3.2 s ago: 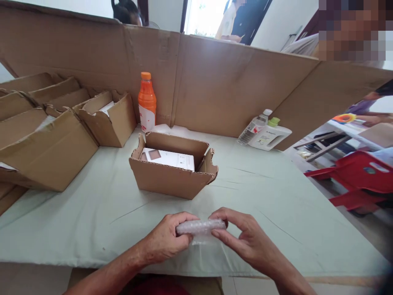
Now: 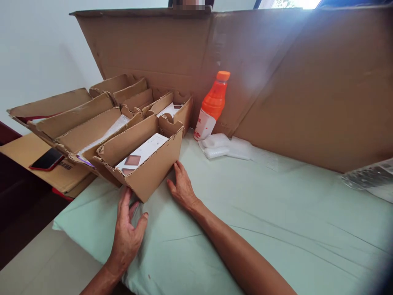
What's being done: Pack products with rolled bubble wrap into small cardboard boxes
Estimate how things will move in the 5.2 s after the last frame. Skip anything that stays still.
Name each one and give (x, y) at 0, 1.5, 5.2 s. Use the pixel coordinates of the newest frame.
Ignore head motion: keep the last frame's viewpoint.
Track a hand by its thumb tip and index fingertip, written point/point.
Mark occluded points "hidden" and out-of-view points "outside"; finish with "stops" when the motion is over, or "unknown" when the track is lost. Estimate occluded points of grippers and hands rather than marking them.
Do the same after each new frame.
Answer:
left hand: (144, 210)/(128, 189) (178, 133)/(173, 131) unknown
right hand: (169, 181)/(172, 162) (172, 180)/(166, 177) (230, 171)/(225, 169)

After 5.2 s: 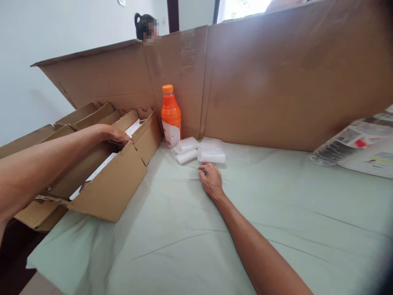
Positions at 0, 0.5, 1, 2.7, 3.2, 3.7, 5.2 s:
bubble wrap piece: hidden hidden hidden hidden hidden (118, 100) (185, 145)
long bubble wrap sheet: (78, 151) (78, 151) (78, 151) (78, 151) (78, 151) (78, 151) (70, 123)

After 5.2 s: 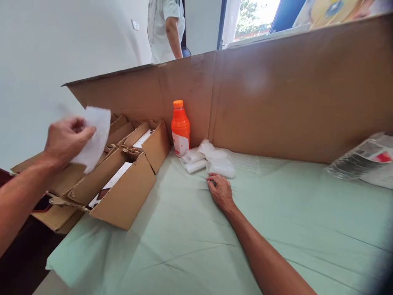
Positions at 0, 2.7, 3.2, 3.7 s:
long bubble wrap sheet: (95, 138) (199, 150) stops
bubble wrap piece: hidden (110, 130) (108, 120) (106, 108)
left hand: (98, 131)/(94, 131) (119, 134)/(112, 133) unknown

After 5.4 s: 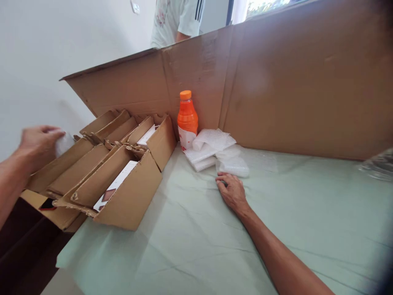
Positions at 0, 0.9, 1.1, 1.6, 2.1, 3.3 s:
small cardboard box with white product: (120, 188) (120, 188) (120, 188) (122, 191) (220, 274) (239, 215)
right hand: (218, 180)/(214, 180) (219, 183)/(214, 182) (219, 181)/(214, 180) (215, 192)/(211, 185) outside/(279, 274) unknown

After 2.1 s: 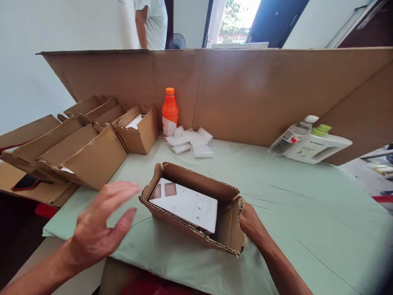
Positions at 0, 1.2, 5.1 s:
small cardboard box with white product: (192, 210) (204, 173) (189, 169)
left hand: (135, 206)/(143, 188) (177, 187)/(174, 179) unknown

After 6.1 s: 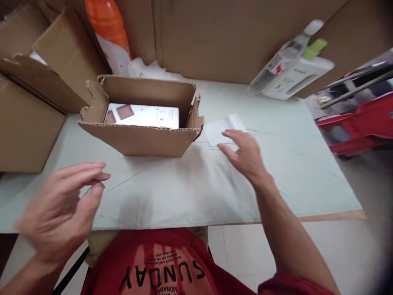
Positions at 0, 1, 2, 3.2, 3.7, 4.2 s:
bubble wrap piece: (222, 129) (200, 172) (202, 169) (199, 183) (202, 188) (206, 117)
left hand: (107, 184)/(105, 173) (183, 204)/(195, 203) (194, 187)/(201, 187) (194, 183)/(198, 177) (188, 192)/(201, 178) (143, 172)/(144, 157)
right hand: (216, 143)/(219, 134) (235, 140)/(230, 135) (213, 195)/(209, 187) (209, 188)/(207, 176) (214, 194)/(209, 183) (198, 95)/(201, 101)

